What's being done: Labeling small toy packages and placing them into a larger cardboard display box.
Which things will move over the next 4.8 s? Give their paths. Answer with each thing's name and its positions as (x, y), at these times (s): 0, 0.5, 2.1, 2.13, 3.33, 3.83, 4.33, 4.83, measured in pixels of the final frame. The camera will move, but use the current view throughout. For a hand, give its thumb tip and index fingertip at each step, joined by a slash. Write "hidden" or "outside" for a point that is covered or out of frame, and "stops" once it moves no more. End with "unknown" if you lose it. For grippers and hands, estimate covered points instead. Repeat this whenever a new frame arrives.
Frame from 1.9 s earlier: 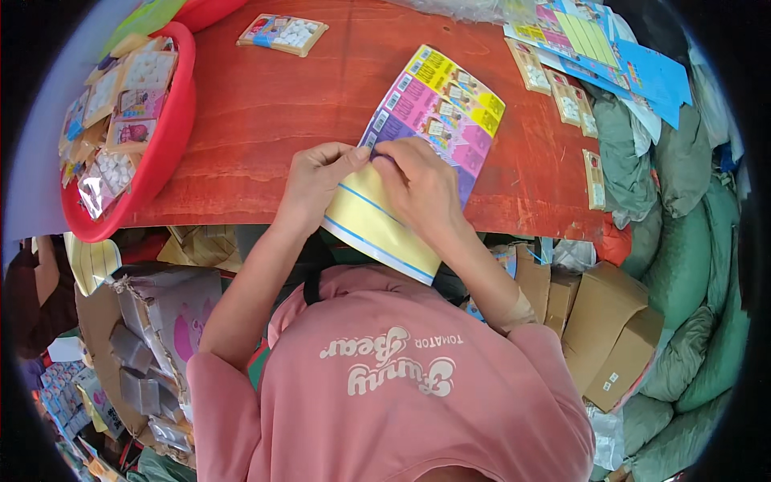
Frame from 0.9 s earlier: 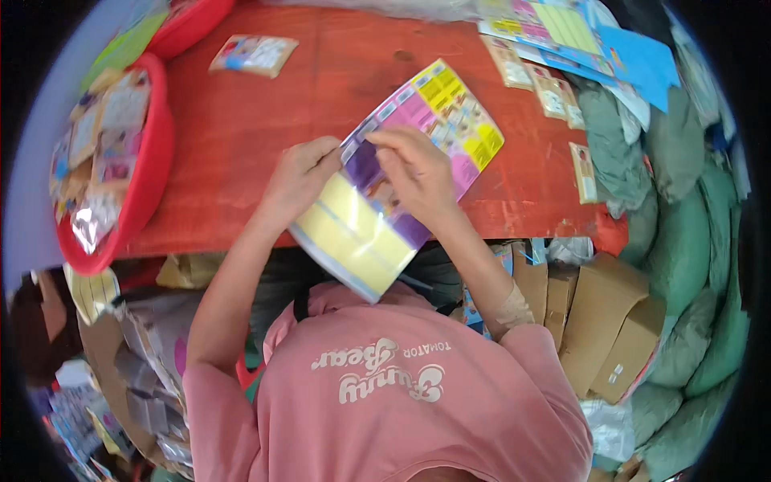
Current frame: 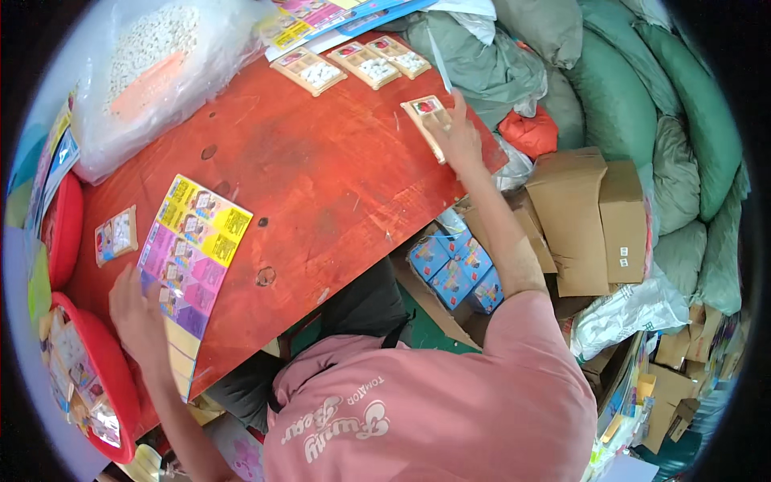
tan toy package with white pieces: (430, 125) (286, 251) (257, 328) (253, 338) (237, 374) (239, 380) (187, 354) (108, 229)
purple label strip: (440, 60) (294, 133) (256, 313) (252, 323) (237, 363) (229, 369) (175, 356) (102, 238)
left hand: (147, 286)/(133, 269) (305, 279)/(299, 264) (237, 341)/(232, 341) (235, 351)/(229, 351) (226, 382)/(229, 362) (224, 372)/(233, 342) (179, 367)/(178, 343) (183, 335)/(166, 323)
right hand: (427, 123)/(456, 90) (313, 233)/(318, 181) (271, 287)/(280, 264) (266, 296)/(273, 272) (231, 331)/(242, 329) (231, 364)/(245, 350) (220, 364)/(203, 336) (128, 210)/(129, 205)

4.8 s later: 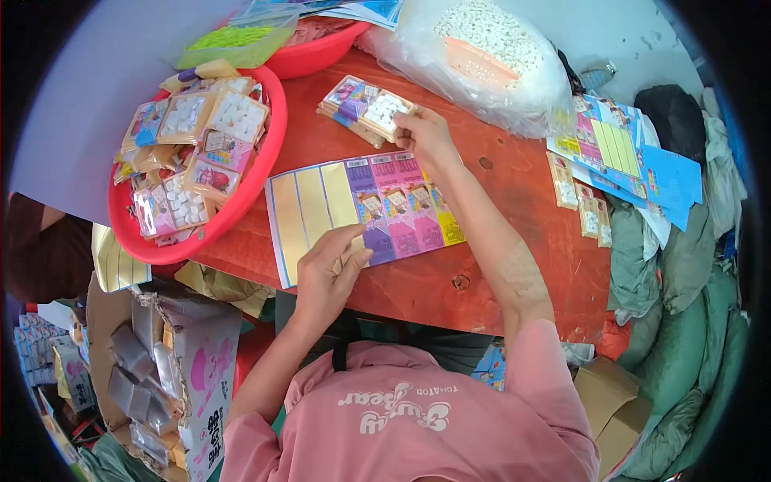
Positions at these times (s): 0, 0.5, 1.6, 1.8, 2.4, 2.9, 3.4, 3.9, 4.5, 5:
colorful sticker label sheet: (364, 212) (375, 228) (431, 263) (424, 251) (383, 234) (376, 214) stops
tan toy package with white pieces: (563, 181) (563, 181) (563, 181) (563, 181) (563, 181) (562, 179) (503, 264) (491, 286) stops
purple label strip: (369, 208) (386, 222) (415, 223) (411, 221) (456, 235) (577, 136) (550, 219) (532, 310) (522, 289) (496, 261)
pink label strip: (395, 206) (409, 210) (475, 256) (474, 245) (409, 215) (398, 205) stops
pink label strip: (420, 201) (432, 206) (462, 216) (461, 205) (429, 198) (417, 192) stops
left hand: (363, 249)/(357, 224) (355, 185)/(343, 167) (399, 237)/(399, 231) (390, 228)/(389, 226) (350, 202)/(344, 205) (297, 162)/(307, 134) (475, 282)/(486, 267) (473, 254)/(475, 227) (495, 285)/(498, 277) (476, 263)/(472, 259)
right hand: (394, 117)/(395, 114) (409, 162)/(414, 147) (417, 226)/(417, 230) (426, 220)/(419, 226) (514, 207)/(515, 204) (549, 185)/(580, 162) (482, 278)/(537, 258) (556, 317)/(558, 295) (573, 282)/(565, 281) (533, 270)/(534, 267)

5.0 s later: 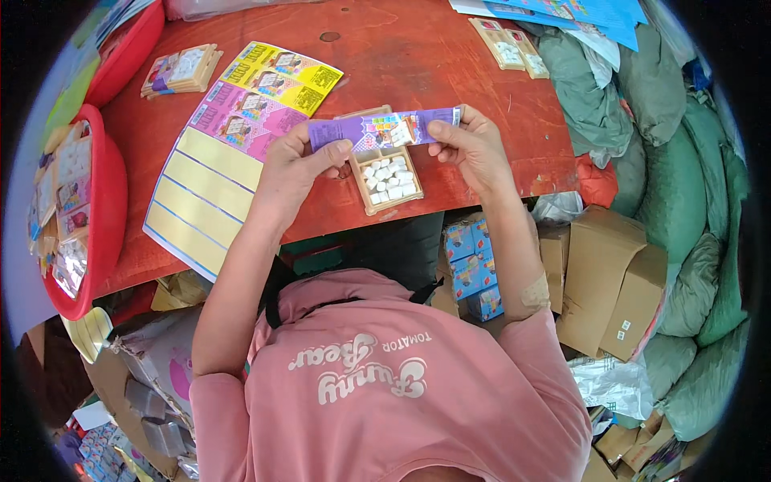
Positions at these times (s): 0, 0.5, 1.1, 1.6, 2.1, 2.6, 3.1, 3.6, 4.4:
colorful sticker label sheet: (234, 149) (234, 149) (234, 149) (234, 149) (234, 149) (234, 149) (234, 149) (234, 149) (263, 197)
tan toy package with white pieces: (379, 160) (379, 160) (308, 237) (303, 242) (257, 265) (224, 280) (203, 276) (159, 58) (168, 73)
purple label strip: (384, 130) (389, 141) (312, 225) (312, 224) (245, 236) (221, 254) (202, 259) (149, 61) (152, 78)
pink label strip: (237, 129) (237, 129) (237, 129) (237, 129) (237, 129) (237, 129) (237, 129) (237, 129) (277, 179)
pink label strip: (254, 105) (254, 105) (254, 105) (254, 105) (254, 105) (254, 105) (254, 105) (254, 105) (287, 150)
left hand: (343, 142)/(343, 139) (345, 147)/(340, 155) (279, 253)/(274, 258) (294, 253)/(304, 246) (241, 268)/(267, 251) (235, 257)/(252, 268) (206, 263)/(234, 253) (146, 65)/(158, 67) (248, 127)/(222, 120)
right hand: (434, 120)/(437, 117) (418, 129)/(429, 125) (334, 197)/(351, 181) (328, 196)/(340, 179) (259, 233)/(267, 234) (229, 260)/(242, 258) (225, 225)/(238, 211) (290, 153)/(298, 151) (318, 128)/(326, 84)

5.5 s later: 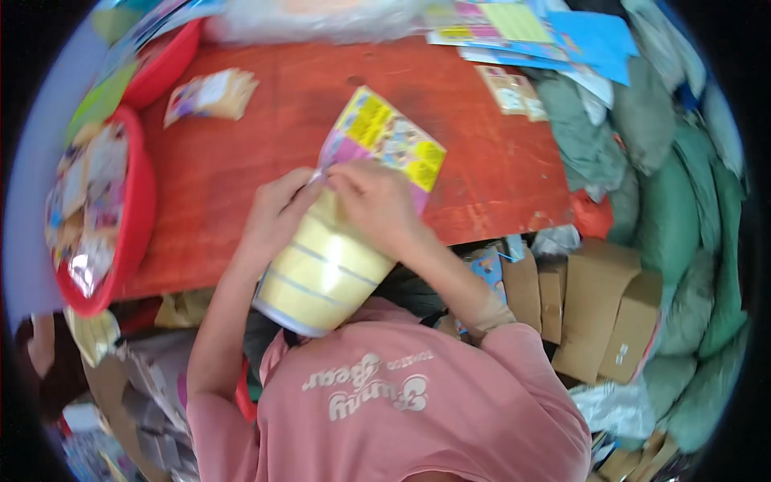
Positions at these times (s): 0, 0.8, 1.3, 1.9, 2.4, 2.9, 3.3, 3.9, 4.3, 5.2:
colorful sticker label sheet: (355, 217) (343, 226) (384, 214) (318, 153) (301, 127) stops
tan toy package with white pieces: (502, 90) (502, 90) (502, 90) (502, 90) (495, 88) (451, 178) (398, 208) (404, 211) (404, 211) (320, 270)
pink label strip: hidden (329, 172) (415, 209) (531, 43) (503, 46) (462, 119) (403, 139) (463, 233) (414, 194) (318, 263)
pink label strip: hidden (352, 154) (352, 137) (352, 117) (345, 91) stops
left hand: (313, 185)/(317, 182) (314, 183)/(321, 184) (351, 174)/(358, 177) (267, 114)/(271, 121) (276, 104)/(268, 94) (360, 183)/(367, 160) (381, 217)/(383, 195) (382, 200)/(386, 161) (373, 200)/(368, 189) (288, 284)/(284, 287)
right hand: (337, 180)/(335, 175) (340, 197)/(332, 187) (375, 170)/(364, 159) (521, 88)/(543, 73) (487, 102)/(510, 74) (427, 210)/(474, 170) (384, 249)/(428, 193) (519, 201)/(513, 199) (443, 177)/(451, 169) (333, 241)/(355, 213)

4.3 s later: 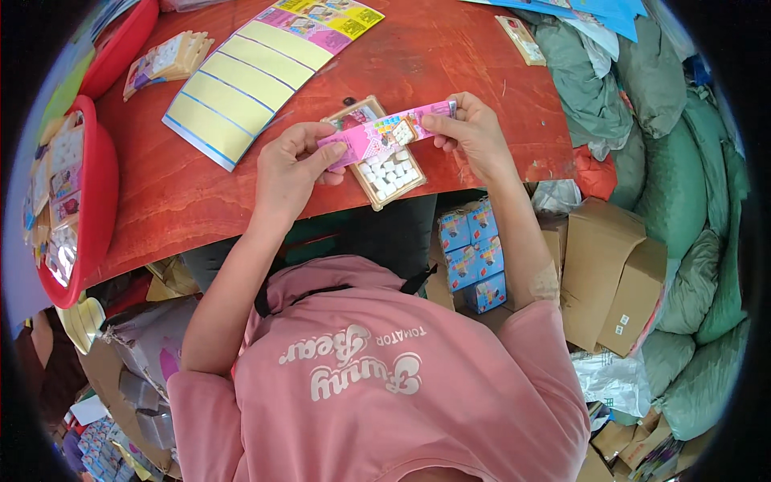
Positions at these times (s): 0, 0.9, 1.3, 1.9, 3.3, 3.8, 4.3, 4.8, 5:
colorful sticker label sheet: (263, 70) (263, 70) (263, 70) (263, 70) (263, 70) (262, 88) (285, 186) (291, 178) (294, 175)
tan toy package with white pieces: (375, 152) (284, 226) (273, 234) (255, 240) (157, 80) (141, 66) stops
pink label strip: (388, 134) (285, 216) (279, 217) (246, 219) (153, 80) (132, 71) stops
pink label strip: (302, 27) (302, 27) (302, 27) (302, 27) (302, 27) (314, 45) (328, 139) (331, 132) (290, 98)
left hand: (340, 143)/(336, 131) (253, 244)/(249, 247) (260, 244)/(263, 237) (232, 252)/(255, 227) (135, 107)/(149, 99) (253, 129)/(229, 93) (284, 128)/(255, 112) (260, 118)/(254, 123) (265, 111)/(266, 116)
right hand: (424, 114)/(435, 107) (299, 192)/(323, 160) (291, 195)/(309, 163) (249, 217)/(257, 215) (185, 71)/(189, 55) (246, 17)/(257, 2) (315, 80)/(308, 60) (327, 52)/(324, 34) (294, 106)/(289, 94)

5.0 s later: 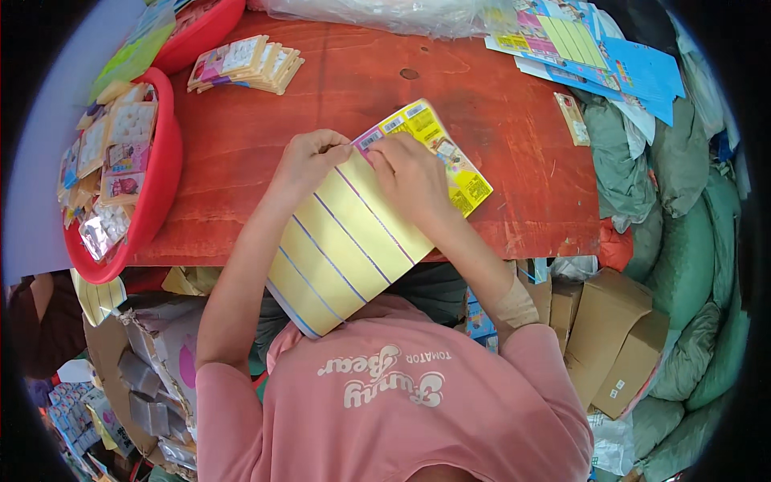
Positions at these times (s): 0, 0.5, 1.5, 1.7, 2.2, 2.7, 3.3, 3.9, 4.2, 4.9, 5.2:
colorful sticker label sheet: (367, 219) (383, 208) (402, 205) (385, 204) (383, 188) (457, 15) outside hidden hidden hidden hidden
tan toy package with white pieces: (571, 118) (571, 118) (571, 118) (571, 118) (565, 121) (509, 167) (468, 174) (413, 182) (419, 187) stops
pink label strip: (371, 142) (384, 129) (426, 184) (573, 87) (576, 85) (522, 134) (473, 138) (429, 84) (460, 132) (431, 165) (426, 158)
left hand: (347, 150)/(345, 154) (363, 143)/(368, 140) (364, 156)/(352, 157) (354, 155)/(339, 148) (384, 272)/(401, 214) (361, 87)/(379, 51) outside (397, 193)/(398, 171) (400, 189)/(402, 159) (379, 168)/(378, 160) (383, 176)/(375, 150)
right hand: (379, 154)/(377, 142) (384, 140)/(387, 139) (451, 142)/(452, 141) (591, 126)/(595, 125) (562, 137)/(586, 117) (508, 199)/(543, 167) (461, 208)/(500, 175) (425, 216)/(479, 156) (535, 170)/(532, 159) (459, 142)/(465, 137) (457, 136)/(460, 131)

